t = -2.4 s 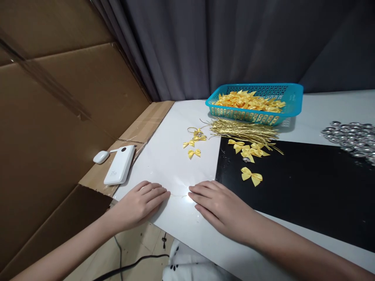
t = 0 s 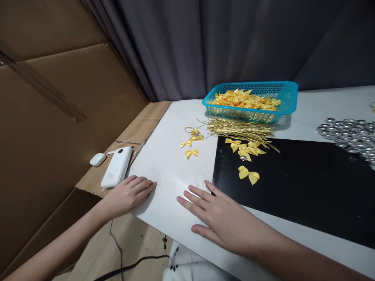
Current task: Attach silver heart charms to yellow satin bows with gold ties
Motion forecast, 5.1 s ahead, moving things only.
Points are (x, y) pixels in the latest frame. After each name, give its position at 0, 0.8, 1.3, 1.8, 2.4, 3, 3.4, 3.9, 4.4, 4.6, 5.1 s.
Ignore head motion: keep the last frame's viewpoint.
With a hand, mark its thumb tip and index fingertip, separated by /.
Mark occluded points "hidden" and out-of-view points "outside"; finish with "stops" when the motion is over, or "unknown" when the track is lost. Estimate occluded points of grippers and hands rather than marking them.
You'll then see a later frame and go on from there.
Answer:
thin gold tie: (172, 188) (172, 186) (172, 188) (172, 201) (175, 210) (182, 205) (233, 173) (249, 159) (252, 155) (255, 155) (264, 151)
left hand: (147, 190)/(157, 185) (151, 181)/(154, 181) (155, 209)/(155, 186) (147, 221)/(155, 214) (139, 238)/(152, 228) (165, 212)/(171, 211) (228, 173)/(229, 177) (241, 157)/(239, 163) stops
right hand: (190, 228)/(178, 200) (191, 233)/(182, 200) (191, 233)/(182, 201) (194, 222)/(184, 195) (194, 221)/(185, 195) (196, 226)/(186, 199) (235, 170)/(234, 174) (258, 149)/(252, 161) (263, 145)/(261, 158) (267, 146)/(264, 157) (292, 136)/(286, 146)

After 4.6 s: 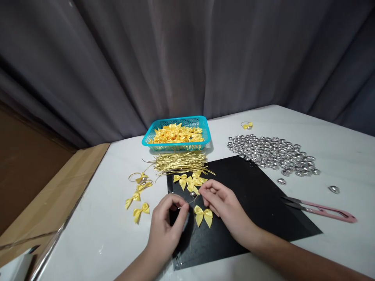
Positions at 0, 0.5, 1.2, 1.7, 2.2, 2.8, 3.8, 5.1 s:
thin gold tie: (195, 198) (200, 190) (203, 187) (203, 187) (203, 187) (204, 187) (202, 195) (203, 190)
right hand: (199, 188)/(202, 196) (212, 171)/(213, 178) (219, 165)/(220, 171) (222, 165)/(223, 169) (222, 164)/(224, 168) (223, 164)/(225, 169) (198, 205)/(193, 208) (226, 164)/(227, 167)

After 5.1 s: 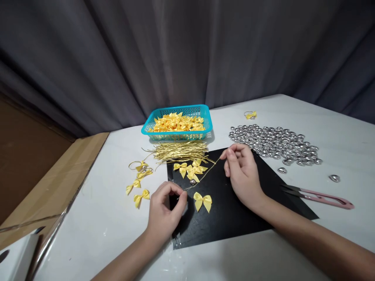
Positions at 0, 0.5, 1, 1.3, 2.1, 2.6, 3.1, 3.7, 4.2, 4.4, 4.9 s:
thin gold tie: (204, 176) (198, 184) (199, 191) (201, 188) (197, 185) (199, 182) (202, 173) (200, 190) (204, 193) stops
left hand: (182, 191)/(182, 199) (187, 190)/(188, 194) (191, 196)/(193, 199) (191, 195)/(193, 199) (186, 191)/(186, 198) (183, 190)/(184, 198) (182, 190)/(183, 197) (191, 194)/(192, 198) (189, 192)/(192, 193) (188, 192)/(190, 191) (143, 172)/(145, 171)
right hand: (228, 151)/(229, 154) (204, 171)/(203, 179) (194, 181)/(200, 187) (199, 170)/(200, 175) (200, 173)/(204, 179) (203, 172)/(206, 180) (220, 154)/(220, 163) (197, 181)/(199, 188) (202, 169)/(204, 175) stops

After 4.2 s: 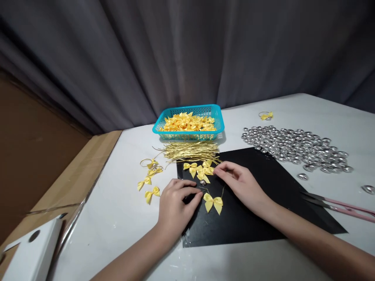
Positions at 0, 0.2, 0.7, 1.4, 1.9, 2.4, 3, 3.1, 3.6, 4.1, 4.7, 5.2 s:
yellow satin bow with silver heart charm and gold loop: (155, 170) (155, 170) (153, 169) (170, 169) (202, 205) (200, 205) (200, 206) (201, 206) (202, 211) (203, 212) (205, 206) (200, 203)
left hand: (199, 192)/(202, 193) (198, 193)/(200, 191) (154, 169)/(155, 169) (167, 169)/(168, 171) (198, 205)/(199, 205) (194, 203)/(196, 202) (194, 199)/(195, 203) (194, 199)/(196, 203) (196, 202)/(204, 196) (198, 212)/(213, 202) (203, 208)/(201, 220) (198, 204)/(192, 218)
right hand: (213, 170)/(215, 176) (212, 169)/(215, 175) (211, 170)/(215, 176) (211, 175)/(212, 180) (209, 200)/(201, 192) (210, 196)/(206, 201) (206, 206)/(203, 189) (204, 210)/(205, 196) (213, 215)/(208, 214) (211, 213)/(206, 212) (214, 209)/(209, 214) (205, 205)/(204, 211)

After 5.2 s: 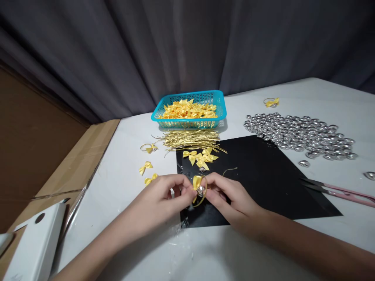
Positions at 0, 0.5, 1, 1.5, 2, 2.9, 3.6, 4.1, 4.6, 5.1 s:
yellow satin bow with silver heart charm and gold loop: (199, 188) (196, 184) (211, 190) (208, 195) (204, 188) (198, 188) (203, 188) (187, 182) (188, 178) (186, 193)
left hand: (197, 189)/(191, 202) (193, 184)/(188, 197) (209, 186)/(201, 195) (208, 204)/(199, 186) (201, 186)/(202, 185) (195, 181)/(195, 185) (199, 186)/(197, 183) (189, 176)/(188, 184) (189, 176)/(190, 177) (191, 186)/(190, 192)
right hand: (204, 190)/(203, 195) (208, 186)/(205, 188) (205, 177)/(209, 181) (206, 166)/(211, 173) (208, 165)/(212, 166) (209, 182)/(199, 181) (208, 183)/(205, 192) (211, 171)/(210, 178) (216, 162)/(218, 170) (214, 172)/(210, 179)

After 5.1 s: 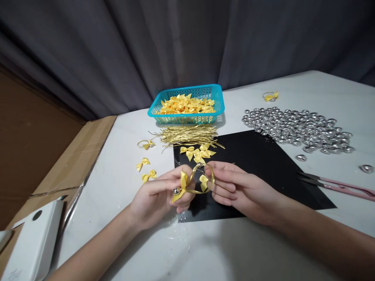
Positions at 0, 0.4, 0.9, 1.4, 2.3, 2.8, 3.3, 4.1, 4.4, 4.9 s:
yellow satin bow with silver heart charm and gold loop: (181, 187) (187, 186) (179, 197) (177, 197) (184, 191) (182, 171) (171, 165) (189, 179) (192, 175) (195, 171)
left hand: (186, 180)/(185, 186) (191, 182)/(190, 185) (188, 194)/(180, 197) (188, 191)/(183, 198) (190, 183)/(192, 191) (183, 164)/(188, 178) (172, 161)/(178, 172) (200, 187)/(199, 187) (193, 179)/(191, 171) (191, 179)/(191, 170)
right hand: (209, 167)/(205, 173) (209, 179)/(201, 184) (214, 177)/(207, 190) (222, 194)/(197, 191) (204, 175)/(208, 187) (211, 163)/(210, 172) (208, 160)/(209, 168) (193, 180)/(197, 178) (197, 177)/(199, 175) (204, 172)/(207, 173)

